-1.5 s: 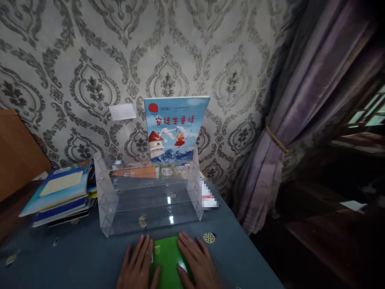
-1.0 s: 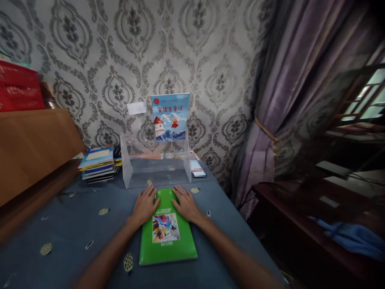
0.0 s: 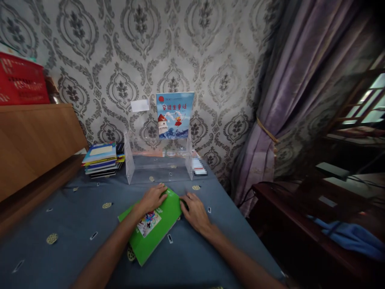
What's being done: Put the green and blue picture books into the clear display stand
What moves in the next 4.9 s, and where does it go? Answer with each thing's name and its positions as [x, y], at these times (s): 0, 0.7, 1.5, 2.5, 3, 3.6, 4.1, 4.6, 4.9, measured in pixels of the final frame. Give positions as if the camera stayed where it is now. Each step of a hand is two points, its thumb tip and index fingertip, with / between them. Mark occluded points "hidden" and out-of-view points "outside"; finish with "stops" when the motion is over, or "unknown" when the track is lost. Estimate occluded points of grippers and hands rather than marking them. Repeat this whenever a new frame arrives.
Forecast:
green picture book: [152, 219] [152, 217] [152, 218] [153, 215] [157, 211] [162, 206] stops
left hand: [166, 195]/[168, 189] [182, 212]/[186, 201] [184, 222]/[191, 210] [159, 243]/[172, 228] [150, 242]/[164, 231] [177, 235]/[194, 223] [161, 240]/[177, 228] [131, 250]/[146, 234] [130, 245]/[140, 229]
right hand: [182, 201]/[178, 201] [187, 194]/[183, 191] [188, 200]/[181, 199] [190, 213]/[182, 209] [192, 213]/[185, 209] [198, 226]/[185, 216] [195, 226]/[185, 218] [193, 227]/[184, 218] [178, 231]/[171, 224]

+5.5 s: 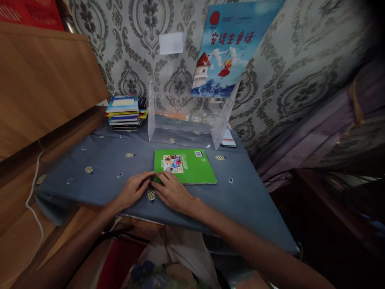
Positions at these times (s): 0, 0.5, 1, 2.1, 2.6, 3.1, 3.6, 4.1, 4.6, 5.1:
green picture book: [183, 165] [183, 165] [183, 165] [182, 176] [182, 177] [181, 177] [175, 178] stops
left hand: [149, 180]/[156, 174] [156, 161]/[160, 154] [157, 158]/[160, 153] [169, 164]/[171, 156] [188, 158]/[190, 152] [192, 159]/[194, 152] [192, 161]/[197, 155] [195, 160]/[197, 156] [204, 168]/[197, 161] [199, 161]/[197, 156]
right hand: [155, 191]/[150, 184] [155, 193]/[150, 183] [156, 190]/[154, 179] [193, 162]/[191, 154] [196, 161]/[192, 152] [196, 160]/[192, 150] [197, 166]/[196, 156] [199, 165]/[196, 155] [208, 158]/[205, 149] [208, 158]/[203, 149]

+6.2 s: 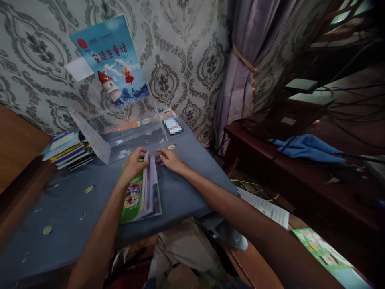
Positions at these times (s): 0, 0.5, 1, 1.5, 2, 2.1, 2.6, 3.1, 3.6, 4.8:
green picture book: [138, 186] [139, 187] [138, 188] [139, 180] [138, 178] [138, 178] [137, 178] [137, 182] [131, 181] [130, 181]
left hand: [147, 162]/[147, 153] [147, 160]/[144, 150] [157, 170]/[151, 159] [152, 207]/[155, 188] [154, 201]/[156, 192] [154, 199]/[155, 191] [152, 199]/[155, 192] [132, 197]/[136, 186] [139, 208]/[135, 193] [155, 195]/[154, 185]
right hand: [159, 156]/[153, 150] [160, 155]/[153, 147] [155, 161]/[149, 157] [149, 163]/[144, 156] [153, 177]/[148, 167] [155, 181]/[150, 171] [157, 188]/[151, 176] [161, 198]/[154, 185] [162, 170]/[158, 168] [154, 177]/[148, 176]

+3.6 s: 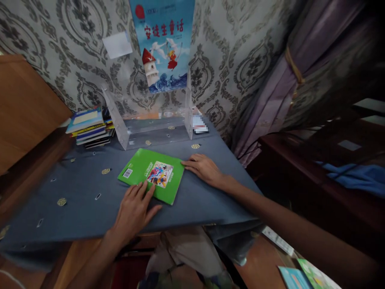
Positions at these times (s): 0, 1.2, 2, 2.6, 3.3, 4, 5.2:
green picture book: [152, 173] [151, 171] [149, 170] [157, 164] [161, 177] stops
left hand: [159, 202]/[156, 185] [176, 193]/[175, 181] [174, 184]/[172, 179] [124, 119]/[132, 131] [144, 158]/[148, 154] [144, 158]/[146, 153] [165, 145]/[166, 149]
right hand: [184, 167]/[180, 164] [177, 173]/[169, 171] [180, 177]/[170, 171] [183, 137]/[182, 140] [166, 160]/[161, 157] [169, 157]/[167, 148] [175, 156]/[177, 149]

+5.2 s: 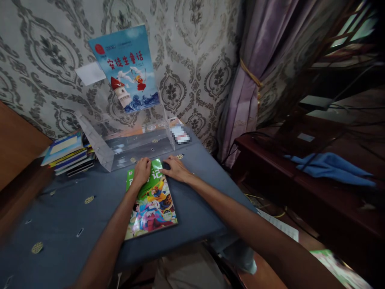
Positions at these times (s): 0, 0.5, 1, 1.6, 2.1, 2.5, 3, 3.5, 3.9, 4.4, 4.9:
green picture book: [149, 197] [149, 196] [149, 197] [145, 199] [137, 198] [137, 198] [137, 199] [136, 199] [136, 199] [139, 198] [140, 193]
left hand: [149, 161]/[151, 165] [148, 163]/[151, 164] [147, 163]/[151, 163] [153, 166]/[153, 168] [162, 176]/[156, 172] [159, 173]/[154, 176] [160, 175]/[156, 175] [156, 171]/[153, 178] [157, 172]/[154, 178] [157, 204]/[158, 185] [156, 224]/[158, 195]
right hand: [160, 171]/[162, 163] [159, 170]/[159, 162] [159, 170]/[160, 162] [162, 173]/[162, 179] [168, 159]/[163, 161] [165, 160]/[157, 153] [167, 160]/[159, 152] [166, 160]/[158, 152] [165, 161]/[156, 152] [161, 167]/[160, 168] [155, 165]/[152, 164]

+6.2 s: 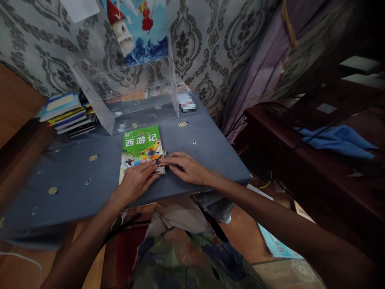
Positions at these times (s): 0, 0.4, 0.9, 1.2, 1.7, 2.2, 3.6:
left hand: [159, 175]/[160, 168] [157, 171]/[159, 167] [157, 175]/[160, 168] [160, 181]/[163, 168] [127, 190]/[129, 176] [129, 190]/[130, 176] [157, 154]/[161, 142]
right hand: [170, 166]/[156, 161] [170, 166]/[156, 161] [168, 175]/[159, 171] [167, 182]/[159, 173] [168, 181]/[158, 173] [167, 183]/[159, 174] [167, 185]/[159, 174]

